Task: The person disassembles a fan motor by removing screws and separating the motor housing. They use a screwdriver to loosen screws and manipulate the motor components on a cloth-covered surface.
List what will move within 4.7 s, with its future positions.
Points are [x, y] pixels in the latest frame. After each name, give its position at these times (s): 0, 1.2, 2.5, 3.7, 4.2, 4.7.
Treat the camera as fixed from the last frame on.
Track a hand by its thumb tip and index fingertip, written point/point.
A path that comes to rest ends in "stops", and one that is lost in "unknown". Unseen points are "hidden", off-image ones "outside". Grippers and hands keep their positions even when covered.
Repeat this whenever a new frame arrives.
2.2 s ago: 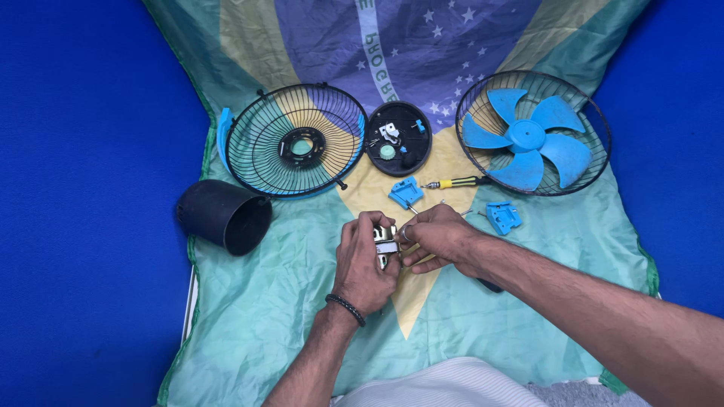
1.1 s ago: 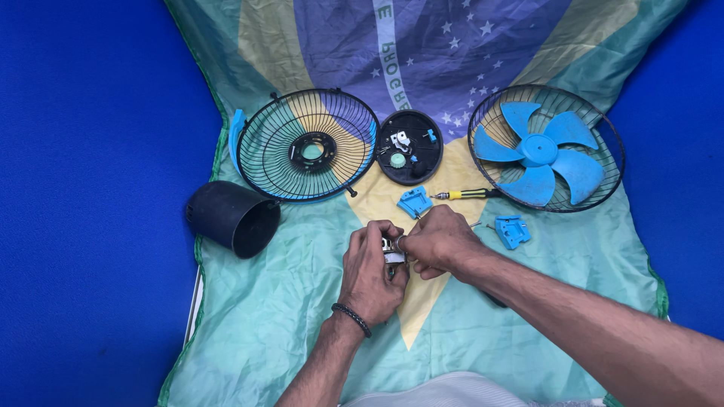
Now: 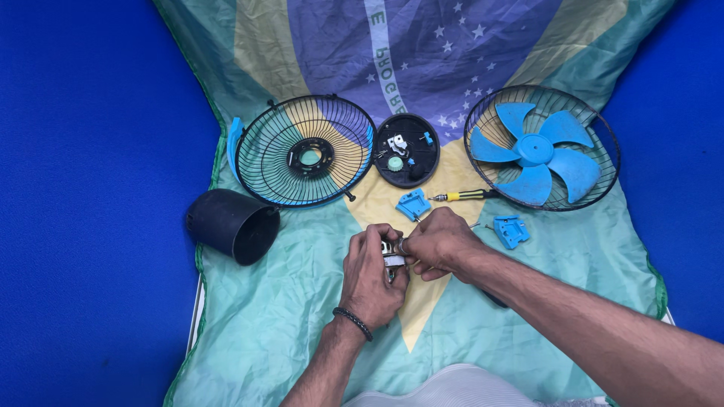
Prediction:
black-handled screwdriver: [496, 300] [496, 300] [496, 300] [496, 300] [493, 287] [524, 306]
left hand: [404, 273]/[392, 236] [403, 277]/[392, 238] [400, 279]/[391, 237] [386, 243]/[372, 231] [406, 238]/[392, 230] [381, 243]/[373, 230]
right hand: [398, 247]/[409, 258] [400, 247]/[411, 256] [404, 250]/[416, 262] [478, 258]/[480, 248] [472, 285]/[485, 268] [470, 292]/[470, 284]

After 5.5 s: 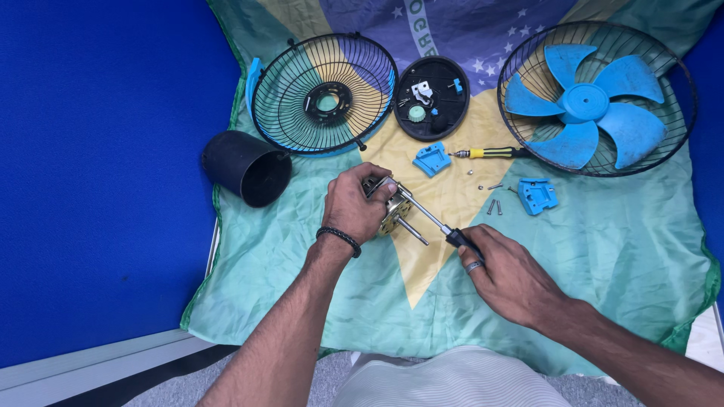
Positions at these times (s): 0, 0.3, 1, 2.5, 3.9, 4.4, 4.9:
metal fan motor: [389, 203] [390, 203] [390, 202] [390, 198] [402, 200] [399, 191] [399, 182]
black-handled screwdriver: [457, 237] [457, 241] [459, 234] [462, 226] [469, 234] [489, 230] [491, 215]
left hand: [392, 188]/[386, 176] [392, 188]/[387, 176] [392, 186]/[386, 175] [390, 183]/[386, 175] [410, 221]/[386, 163] [414, 205]/[384, 153] [409, 201]/[387, 159]
right hand: [464, 249]/[466, 248] [465, 251]/[470, 257] [466, 251]/[470, 238] [469, 249]/[478, 246] [480, 237]/[467, 259] [496, 244]/[487, 249] [496, 236]/[503, 221]

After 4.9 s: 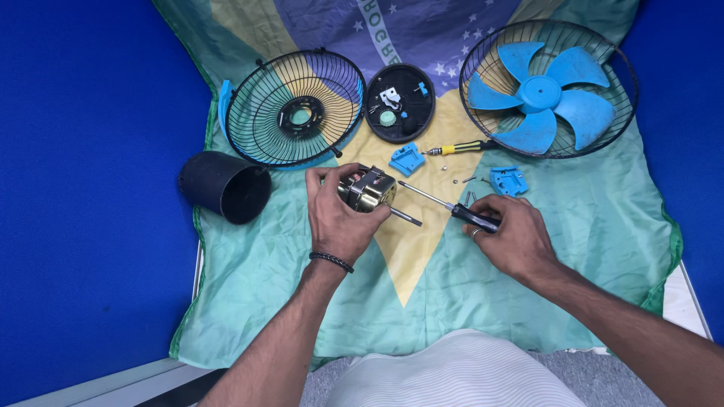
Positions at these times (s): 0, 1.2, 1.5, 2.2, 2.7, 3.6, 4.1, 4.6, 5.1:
metal fan motor: [371, 190] [356, 215] [360, 214] [355, 212] [358, 214] [358, 212] [357, 213] [357, 214] [360, 219]
black-handled screwdriver: [463, 213] [427, 241] stops
long metal screw: [468, 179] hidden hidden [449, 184] [449, 191] [373, 212] hidden hidden hidden
left hand: [382, 207]/[357, 170] [371, 233]/[347, 185] [375, 233]/[358, 193] [371, 227]/[354, 193] [364, 205]/[352, 198] [371, 203]/[354, 196] [369, 204]/[354, 200] [368, 205]/[355, 201] [360, 203]/[355, 203]
right hand: [469, 232]/[475, 216] [471, 200]/[465, 189] [468, 197]/[464, 188] [472, 193]/[460, 179] [467, 195]/[461, 183] [383, 217]/[384, 209] [380, 213]/[391, 210] [377, 206]/[381, 215] [379, 213]/[380, 212]

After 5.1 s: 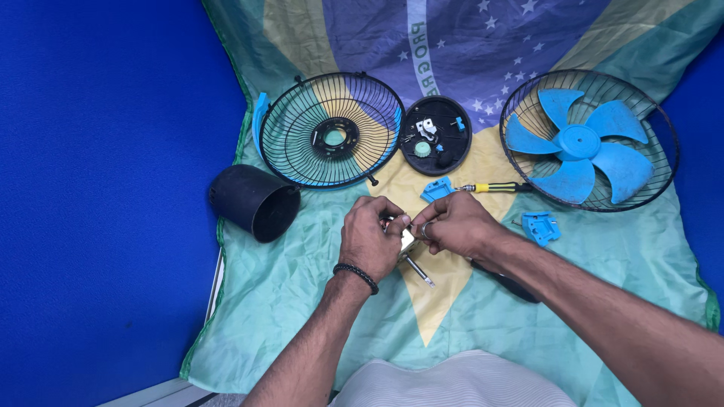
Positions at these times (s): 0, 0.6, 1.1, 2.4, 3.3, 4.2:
left hand: [404, 220]/[398, 219] [404, 219]/[398, 218] [405, 220]/[398, 219] [406, 240]/[402, 216] stops
right hand: [420, 232]/[419, 231] [418, 232]/[421, 230] [428, 233]/[418, 224] [469, 222]/[481, 213] [470, 223]/[472, 215] [503, 224]/[500, 213]

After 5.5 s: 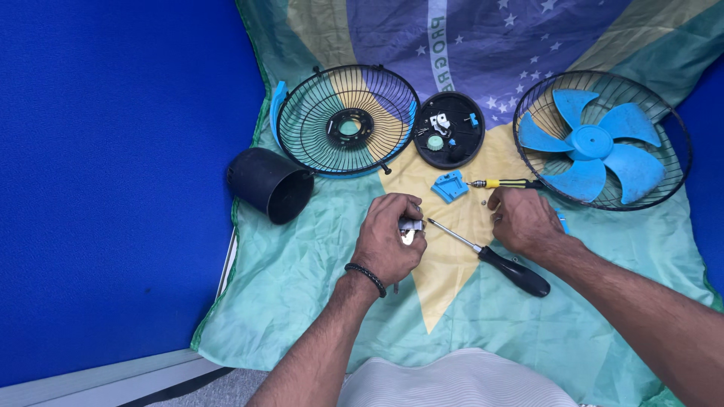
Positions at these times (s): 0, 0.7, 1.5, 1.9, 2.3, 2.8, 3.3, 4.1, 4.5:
right hand: [500, 222]/[496, 207] [433, 219]/[428, 217] [428, 217]/[424, 217] [428, 214]/[432, 218] [421, 212]/[433, 213] [429, 212]/[431, 221] stops

